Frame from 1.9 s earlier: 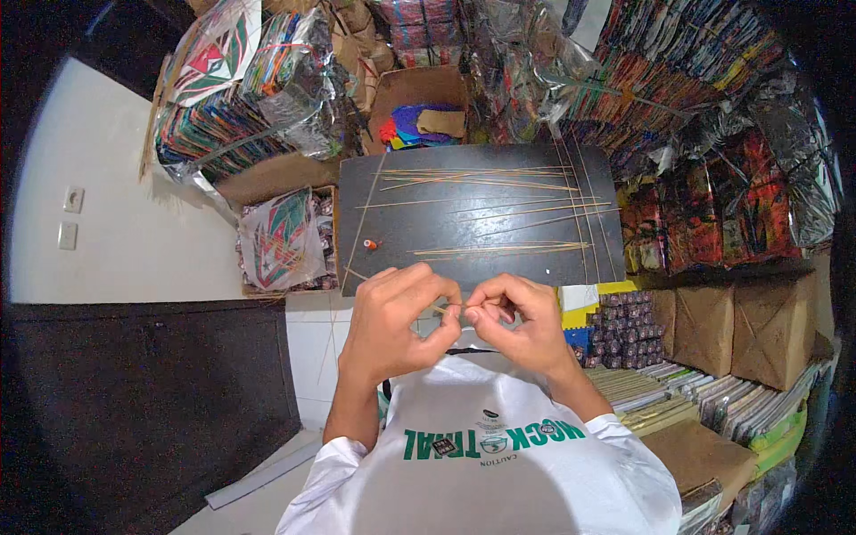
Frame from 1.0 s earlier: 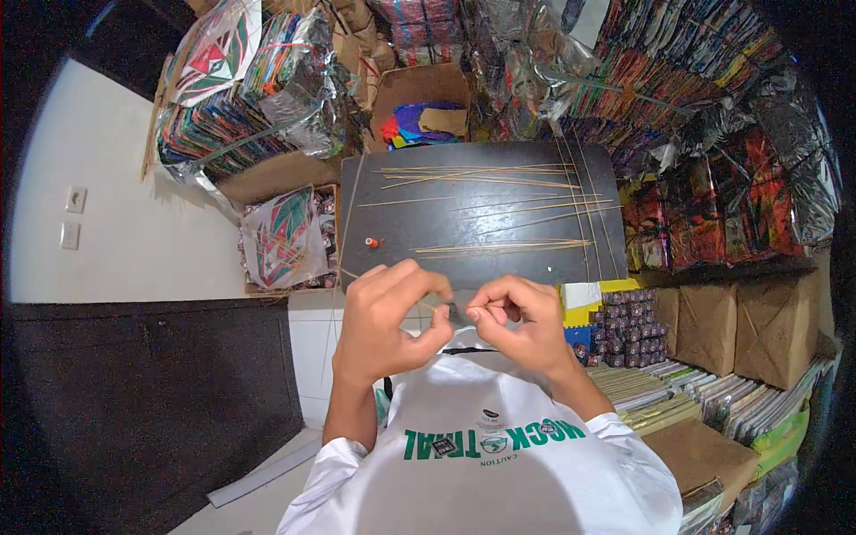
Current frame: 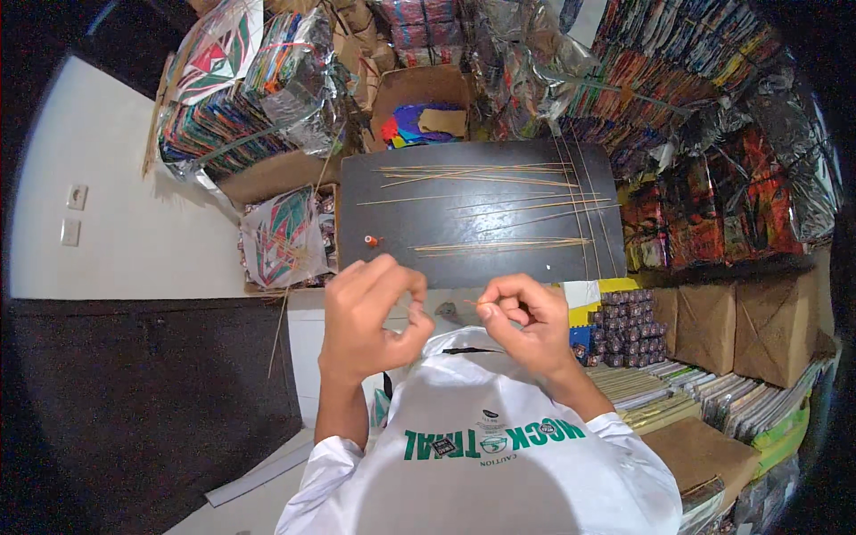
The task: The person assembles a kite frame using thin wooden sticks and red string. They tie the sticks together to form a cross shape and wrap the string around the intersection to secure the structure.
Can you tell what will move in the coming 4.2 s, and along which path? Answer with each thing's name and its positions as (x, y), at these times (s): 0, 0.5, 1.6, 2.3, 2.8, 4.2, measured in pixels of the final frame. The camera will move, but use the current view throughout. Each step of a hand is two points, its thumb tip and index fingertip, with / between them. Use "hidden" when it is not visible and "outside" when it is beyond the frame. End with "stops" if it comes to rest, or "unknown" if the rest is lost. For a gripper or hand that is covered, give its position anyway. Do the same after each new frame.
cross-shaped wooden stick kite frame: (305, 235) (327, 255) (338, 260) (353, 255) stops
left hand: (414, 307)/(412, 297) (453, 322)/(452, 315) (429, 313)/(432, 303) (452, 320)/(457, 309) (450, 322)/(458, 309) (446, 316)/(452, 303)
right hand: (478, 309)/(487, 300) (478, 318)/(487, 306) (480, 323)/(483, 310) (475, 319)/(477, 307) (469, 324)/(473, 308) (467, 319)/(469, 302)

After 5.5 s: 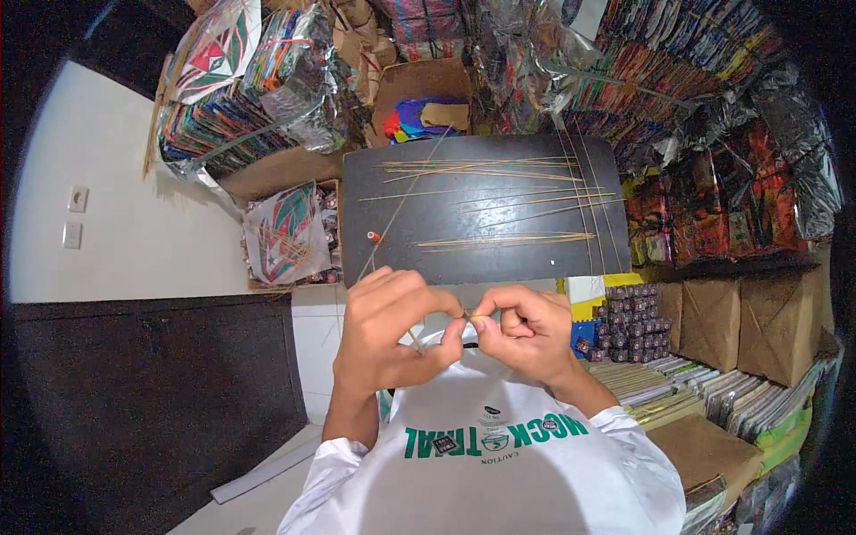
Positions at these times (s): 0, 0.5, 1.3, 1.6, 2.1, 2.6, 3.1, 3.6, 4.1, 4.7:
cross-shaped wooden stick kite frame: (373, 251) (368, 248) (355, 227) (337, 229) (371, 246) (369, 243) (340, 235) (367, 239) (349, 239) (341, 246)
left hand: (450, 322)/(452, 315) (450, 325)/(456, 316) (447, 328)/(453, 322) (440, 316)/(439, 311) (441, 316)/(443, 303) (451, 313)/(452, 305) (413, 305)/(417, 297) (457, 319)/(463, 308) (451, 326)/(457, 319) (460, 329)/(462, 316)
right hand: (474, 325)/(479, 307) (471, 331)/(475, 316) (466, 334)/(465, 324) (463, 330)/(465, 320) (474, 318)/(478, 302) (468, 320)/(472, 304) (477, 321)/(480, 312) (477, 322)/(481, 309) (473, 329)/(475, 323) (486, 328)/(486, 317)

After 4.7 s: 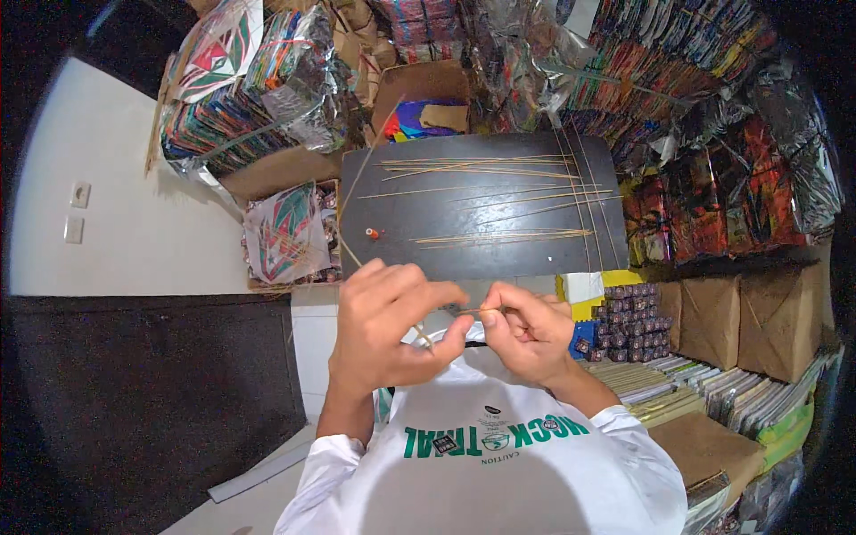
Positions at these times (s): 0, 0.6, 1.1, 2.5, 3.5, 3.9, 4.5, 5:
cross-shaped wooden stick kite frame: (338, 233) (338, 235) (335, 235) (291, 311) (295, 298) (294, 296) (290, 304) (312, 303)
right hand: (481, 315)/(481, 303) (485, 307)/(490, 296) (479, 300)/(480, 268) (469, 313)/(475, 301) (470, 304)/(477, 293) (469, 301)/(477, 291) (467, 306)/(472, 297) (460, 306)/(465, 297)

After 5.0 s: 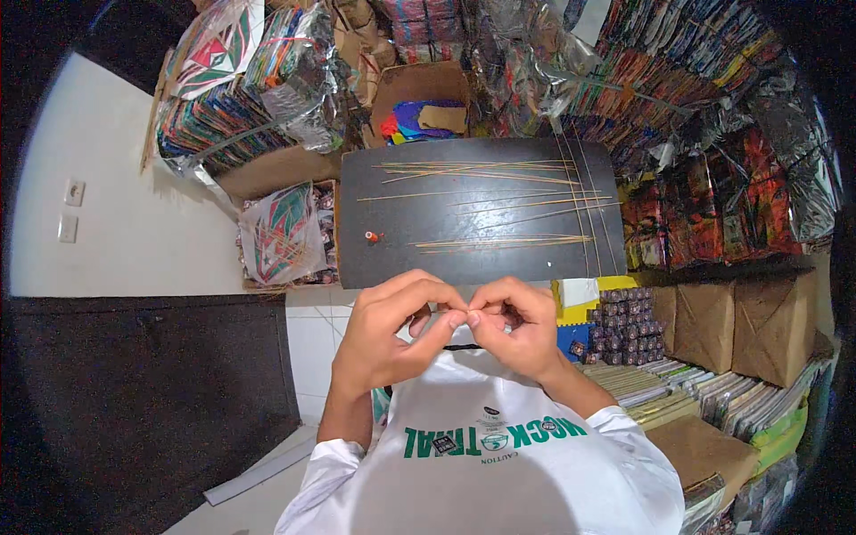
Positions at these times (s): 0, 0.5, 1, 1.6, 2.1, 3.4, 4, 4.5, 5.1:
cross-shaped wooden stick kite frame: (318, 313) (304, 305) (308, 296) (309, 298) (313, 300) (317, 317) (303, 321) (350, 309) (275, 306)

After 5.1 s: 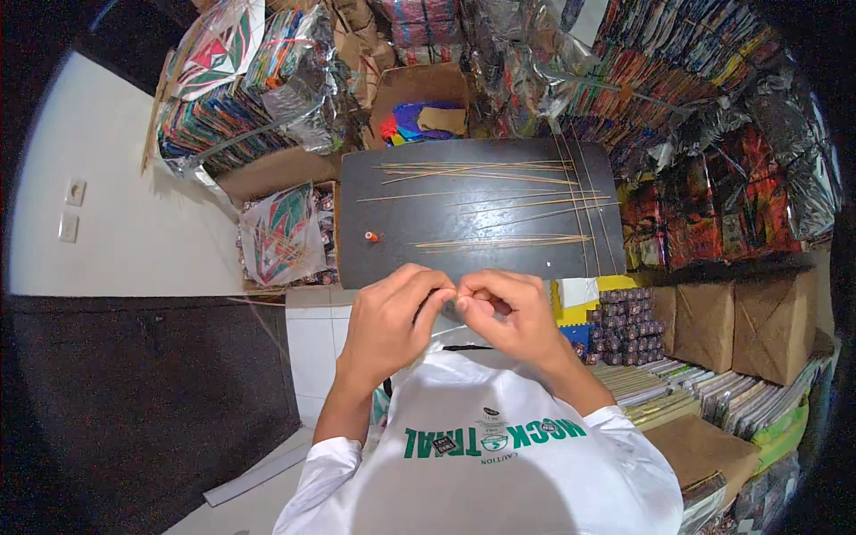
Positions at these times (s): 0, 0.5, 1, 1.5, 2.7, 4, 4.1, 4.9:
cross-shaped wooden stick kite frame: (274, 304) (304, 318) (287, 313) (295, 314) (316, 317) (334, 311) (334, 309) (337, 282)
left hand: (445, 295)/(445, 287) (453, 308)/(451, 299) (451, 299)/(448, 289) (439, 299)/(434, 292) (451, 301)/(447, 294) (475, 301)/(477, 287) (473, 298)/(478, 284) (462, 281)/(462, 270)
right hand: (464, 303)/(466, 295) (465, 302)/(464, 299) (459, 305)/(461, 301) (462, 294)/(463, 295) (461, 299)/(454, 297) (479, 297)/(476, 297) (479, 295)/(476, 295) (475, 278)/(473, 268)

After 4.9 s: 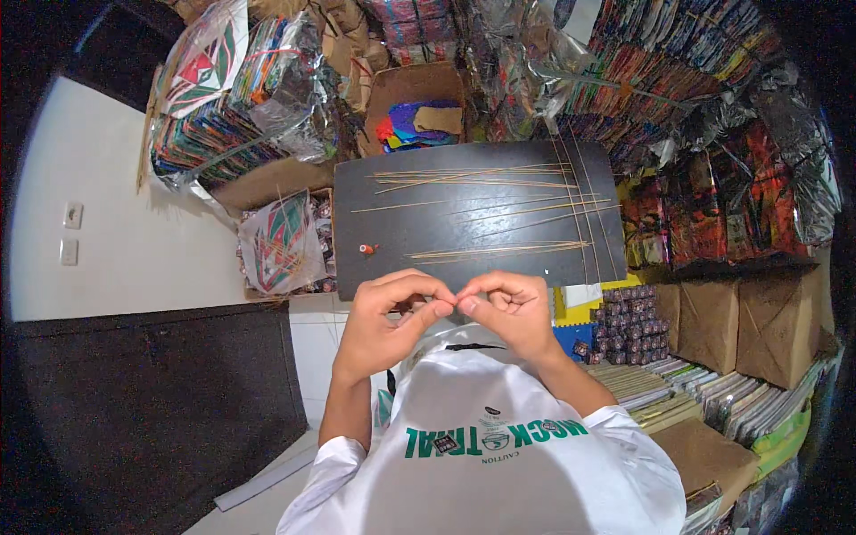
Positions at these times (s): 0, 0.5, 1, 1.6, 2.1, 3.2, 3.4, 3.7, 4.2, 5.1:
cross-shaped wooden stick kite frame: (324, 314) (315, 310) (318, 323) (298, 313) (270, 275) (268, 278) (267, 276) (265, 271) (260, 268) (232, 245)
left hand: (448, 310)/(447, 299) (444, 309)/(444, 305) (434, 315)/(436, 316) (403, 329)/(399, 319) (374, 320)/(371, 312) (391, 339)/(384, 328) (391, 338)/(385, 327) (392, 336)/(384, 327) (389, 335)/(382, 326) (372, 326)/(365, 315)
right hand: (462, 305)/(460, 294) (463, 302)/(458, 290) (455, 309)/(451, 298) (434, 337)/(432, 325) (415, 333)/(403, 304) (413, 334)/(414, 298) (411, 333)/(415, 298) (412, 332)/(414, 296) (417, 322)/(425, 289) (416, 307)/(405, 290)

